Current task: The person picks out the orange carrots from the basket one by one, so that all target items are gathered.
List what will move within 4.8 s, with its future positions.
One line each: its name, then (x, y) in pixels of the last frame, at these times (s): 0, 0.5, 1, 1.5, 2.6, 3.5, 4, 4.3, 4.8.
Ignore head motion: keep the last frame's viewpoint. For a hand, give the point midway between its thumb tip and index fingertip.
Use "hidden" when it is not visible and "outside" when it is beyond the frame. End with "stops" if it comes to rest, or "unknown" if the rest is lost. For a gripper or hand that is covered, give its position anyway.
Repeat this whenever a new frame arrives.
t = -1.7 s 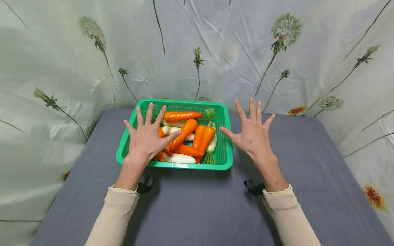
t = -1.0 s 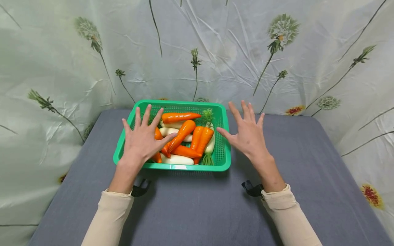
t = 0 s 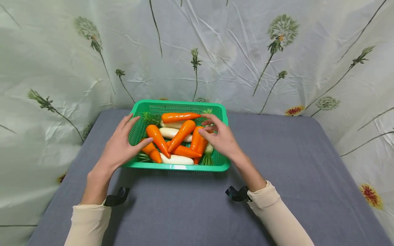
orange carrot: (182, 135) (182, 135) (182, 135) (180, 135) (185, 134) (197, 125) (208, 116) (212, 114) (222, 113)
left hand: (142, 128) (134, 131) (131, 137) (130, 141) stops
right hand: (198, 123) (191, 125) (184, 130) (178, 133) (175, 140) (190, 130) (202, 124) (207, 122) (217, 120)

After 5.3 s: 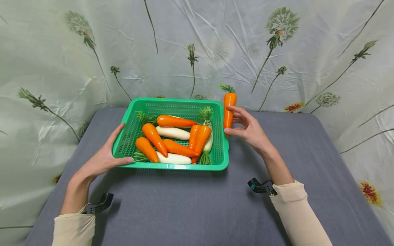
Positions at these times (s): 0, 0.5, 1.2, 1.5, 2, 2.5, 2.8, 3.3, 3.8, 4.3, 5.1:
orange carrot: (229, 113) (232, 117) (235, 125) (234, 131) (234, 134) (235, 135) (235, 135) (240, 137) stops
right hand: (225, 119) (228, 122) (231, 130) (231, 135) (231, 139) (234, 140) (235, 138) (235, 131) (232, 124) (224, 122) (217, 122)

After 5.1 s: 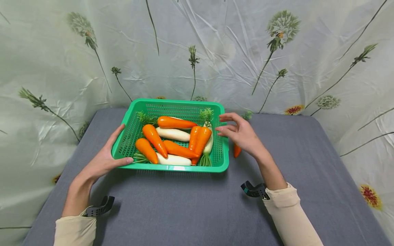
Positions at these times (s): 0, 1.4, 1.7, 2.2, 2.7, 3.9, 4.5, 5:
orange carrot: (202, 141) (199, 141) (195, 140) (195, 142) (197, 142) (203, 130) (214, 122) (223, 121)
right hand: (217, 123) (203, 126) (199, 127) (189, 133) (190, 135) (200, 118) (214, 111) (223, 109)

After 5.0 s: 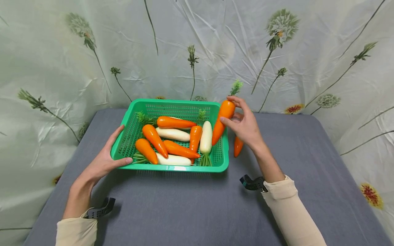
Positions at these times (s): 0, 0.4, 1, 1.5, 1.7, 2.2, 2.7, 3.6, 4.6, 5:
orange carrot: (223, 120) (231, 120) (238, 121) (244, 124) (245, 126) (248, 132) (249, 135) (249, 137) stops
right hand: (222, 109) (231, 107) (239, 108) (245, 111) (246, 114) (250, 120) (252, 124) (250, 126) stops

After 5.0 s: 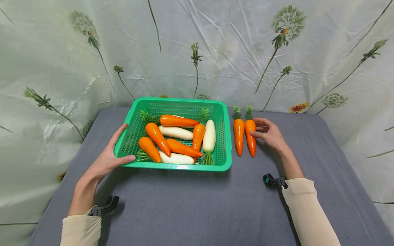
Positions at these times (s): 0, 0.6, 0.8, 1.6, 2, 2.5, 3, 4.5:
right hand: (251, 126) (253, 126) (254, 126) (250, 121) (244, 118) (236, 115) (226, 119) (200, 125)

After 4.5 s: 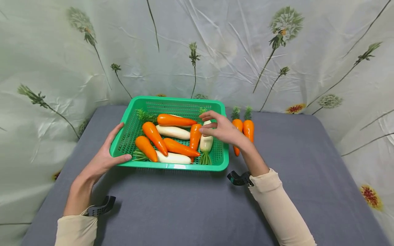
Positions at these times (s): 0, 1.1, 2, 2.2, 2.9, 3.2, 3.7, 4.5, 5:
orange carrot: (195, 139) (196, 139) (189, 141) (190, 140) (193, 134) (194, 131) (199, 124) (214, 118) (224, 117)
right hand: (198, 124) (193, 129) (184, 135) (184, 136) (188, 126) (189, 120) (195, 111) (211, 105) (223, 103)

